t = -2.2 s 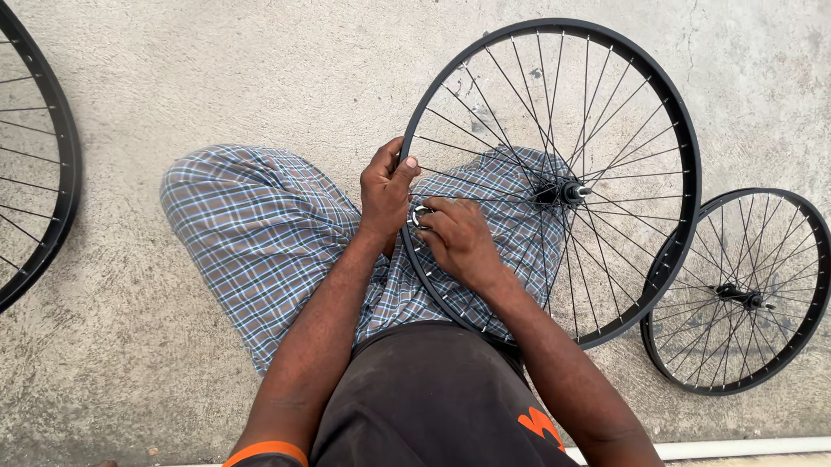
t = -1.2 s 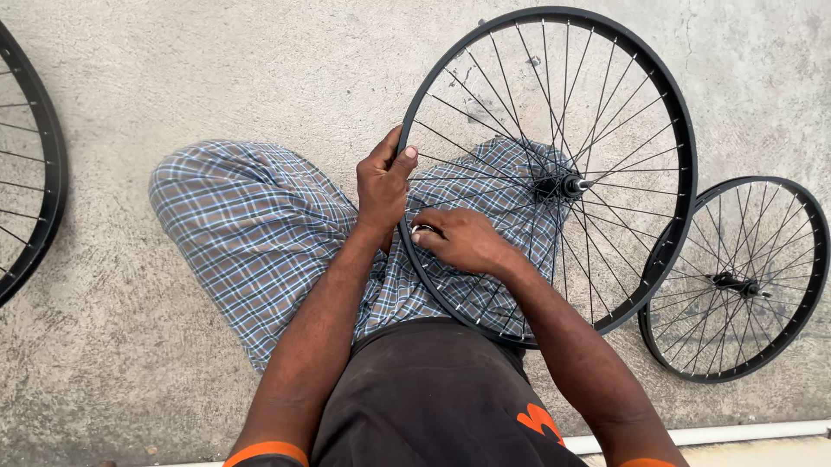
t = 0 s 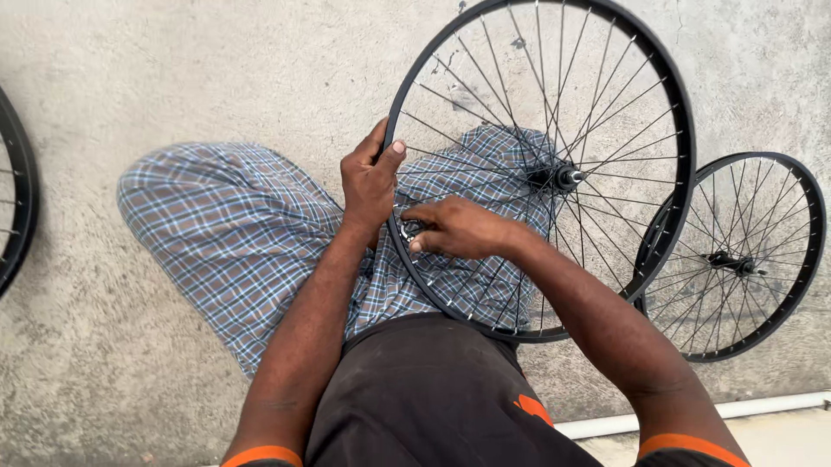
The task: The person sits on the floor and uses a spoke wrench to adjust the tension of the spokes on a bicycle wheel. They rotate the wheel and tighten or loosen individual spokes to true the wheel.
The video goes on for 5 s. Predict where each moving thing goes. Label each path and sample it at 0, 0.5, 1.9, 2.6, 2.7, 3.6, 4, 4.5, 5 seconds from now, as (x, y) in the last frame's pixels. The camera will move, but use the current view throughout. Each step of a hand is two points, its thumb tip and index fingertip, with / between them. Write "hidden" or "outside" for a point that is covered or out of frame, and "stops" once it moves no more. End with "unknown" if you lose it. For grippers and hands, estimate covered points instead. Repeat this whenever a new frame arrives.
round metal spoke wrench: (410, 230) (403, 231) (396, 203) (401, 218) (406, 214) (412, 230) (404, 233) (400, 200) (407, 205)
left hand: (403, 143)/(394, 116) (400, 143)/(389, 116) (377, 123)/(385, 110) (387, 137)/(385, 119) (391, 134)/(390, 116) (400, 144)/(385, 108) (398, 145)/(385, 110) (399, 118)/(391, 92) (388, 128)/(388, 107)
right hand: (411, 248)/(404, 212) (403, 242)/(408, 220) (394, 201)/(399, 195) (406, 235)/(401, 228) (412, 230)/(408, 222) (419, 230)/(409, 222) (410, 240)/(402, 221) (401, 219)/(403, 208) (407, 225)/(410, 211)

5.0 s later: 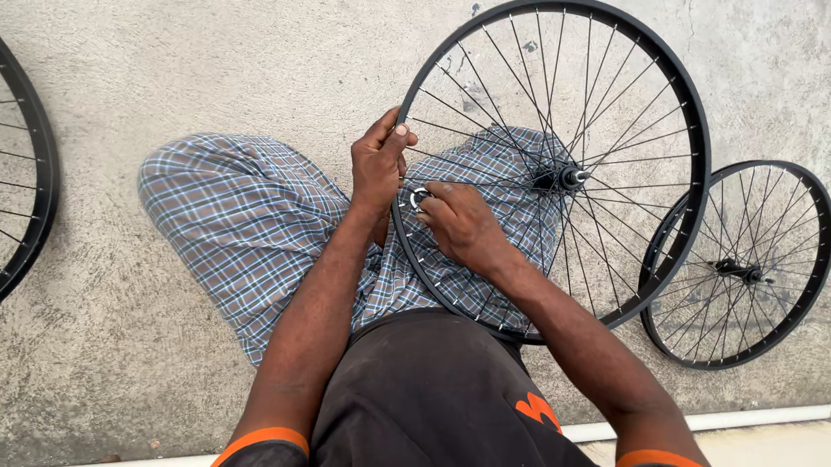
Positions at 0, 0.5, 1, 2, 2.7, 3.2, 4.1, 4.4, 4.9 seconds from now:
round metal spoke wrench: (421, 200) (416, 227) (425, 214) (589, 189) (585, 190) (485, 213) (421, 247) stops
left hand: (404, 125)/(404, 105) (404, 121)/(402, 101) (409, 119)/(406, 99) (473, 250)/(468, 220) (477, 251)/(468, 220) (416, 153)/(392, 129) (385, 125)/(397, 136) (387, 122)/(399, 132) (398, 125)/(402, 124)
right hand: (421, 220)/(424, 206) (414, 231)/(412, 219) (431, 213)/(429, 216) (589, 182)/(593, 191) (584, 186)/(587, 194) (486, 213)/(492, 210) (422, 247)/(424, 236) (433, 257)/(426, 254) (431, 260)/(429, 238)

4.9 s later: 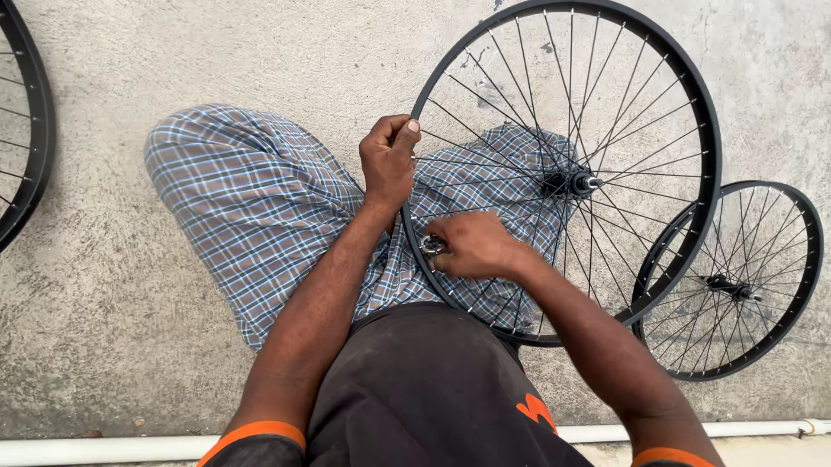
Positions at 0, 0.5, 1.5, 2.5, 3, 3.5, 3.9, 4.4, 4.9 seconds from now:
round metal spoke wrench: (432, 245) (428, 246) (429, 228) (428, 203) (427, 154) (433, 186) (430, 208) (426, 213) (422, 216)
left hand: (415, 118)/(419, 118) (412, 121)/(416, 123) (418, 118)/(421, 105) (417, 124)/(422, 111) (425, 106)/(421, 90) (418, 123)/(418, 104) (421, 123)/(422, 104) (420, 128)/(420, 110) (418, 132)/(417, 112)
right hand: (438, 258)/(436, 235) (434, 260)/(438, 253) (432, 230)/(428, 218) (422, 218)/(421, 188) (436, 152)/(430, 141) (438, 193)/(439, 183) (440, 208)/(426, 197) (425, 232)/(431, 225) (432, 225)/(425, 212)

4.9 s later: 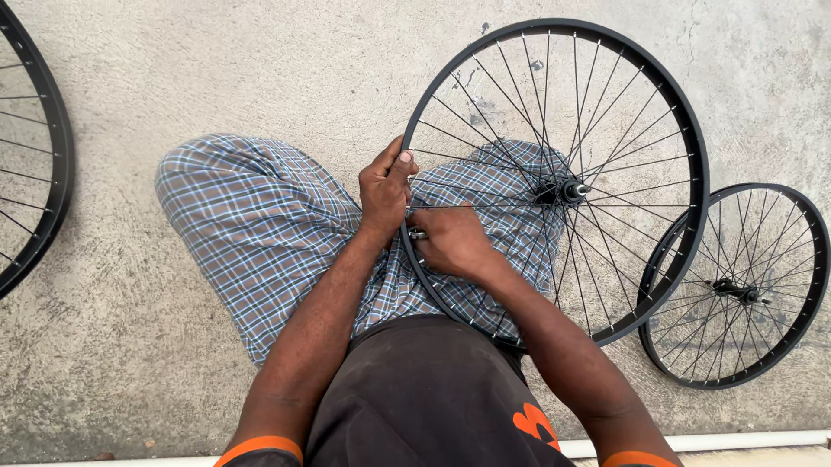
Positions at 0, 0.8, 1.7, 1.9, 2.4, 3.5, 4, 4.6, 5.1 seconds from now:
round metal spoke wrench: (417, 232) (426, 227) (418, 206) (417, 201) (419, 210) (431, 202) (420, 206) (440, 189) (420, 197)
right hand: (427, 240)/(419, 228) (424, 236)/(423, 218) (429, 197)/(428, 205) (419, 213)/(421, 214) (417, 229)/(422, 206) (431, 206)/(433, 200) (413, 214)/(415, 196) (434, 205)/(451, 195) (422, 195)/(417, 184)

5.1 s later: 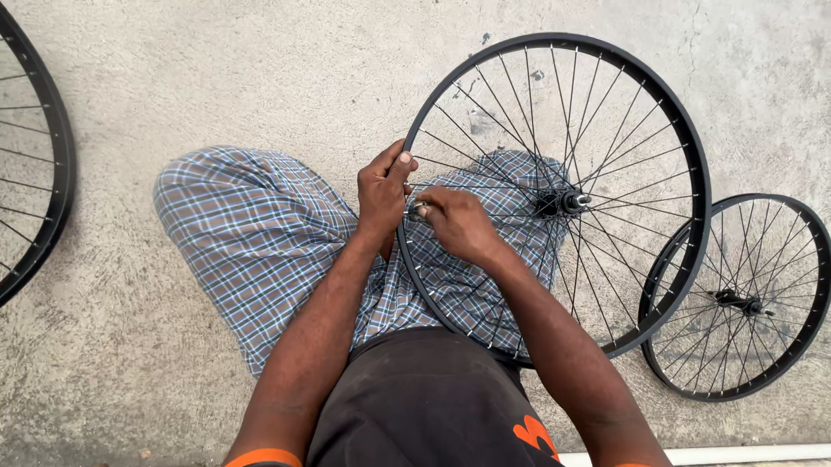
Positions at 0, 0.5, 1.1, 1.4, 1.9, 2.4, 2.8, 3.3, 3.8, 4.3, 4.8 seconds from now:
round metal spoke wrench: (421, 210) (414, 213) (430, 226) (414, 225) (429, 204) (417, 231) (417, 238) (433, 206) (412, 225) (416, 228) (423, 231)
left hand: (405, 152)/(409, 137) (408, 156)/(410, 141) (409, 159)/(408, 139) (410, 160)/(409, 140) (417, 144)/(414, 128) (413, 162)/(407, 140) (414, 167)/(408, 143) (418, 143)/(413, 125) (411, 166)/(404, 142) (417, 159)/(409, 134) (414, 172)/(409, 146)
right hand: (422, 208)/(418, 197) (416, 217)/(424, 211) (436, 230)/(431, 222) (415, 239)/(414, 217) (425, 209)/(431, 201) (430, 229)/(417, 220) (418, 247)/(414, 224) (432, 219)/(438, 208) (413, 235)/(415, 228) (416, 239)/(416, 228) (428, 235)/(424, 224)

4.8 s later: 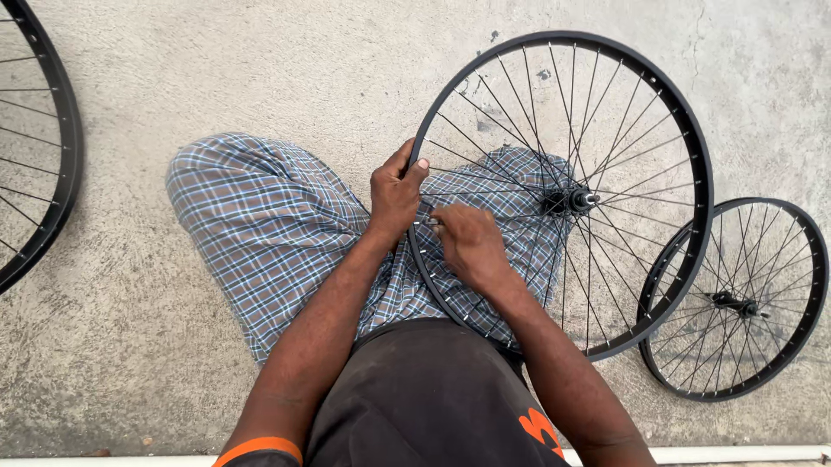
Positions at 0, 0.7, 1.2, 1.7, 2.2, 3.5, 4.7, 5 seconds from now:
round metal spoke wrench: (434, 222) (425, 219) (442, 222) (431, 221) (445, 215) (421, 202) (429, 193) (424, 198)
left hand: (426, 163)/(421, 138) (425, 158)/(419, 132) (425, 164)/(419, 139) (425, 165)/(419, 139) (428, 155)/(419, 131) (421, 153)/(417, 136) (423, 160)/(422, 154) (422, 159)/(417, 149)
right hand: (439, 226)/(435, 214) (421, 229)/(425, 206) (449, 228)/(444, 218) (427, 236)/(428, 209) (445, 219)/(456, 219) (420, 214)/(422, 190) (423, 207)/(421, 171) (422, 200)/(427, 188)

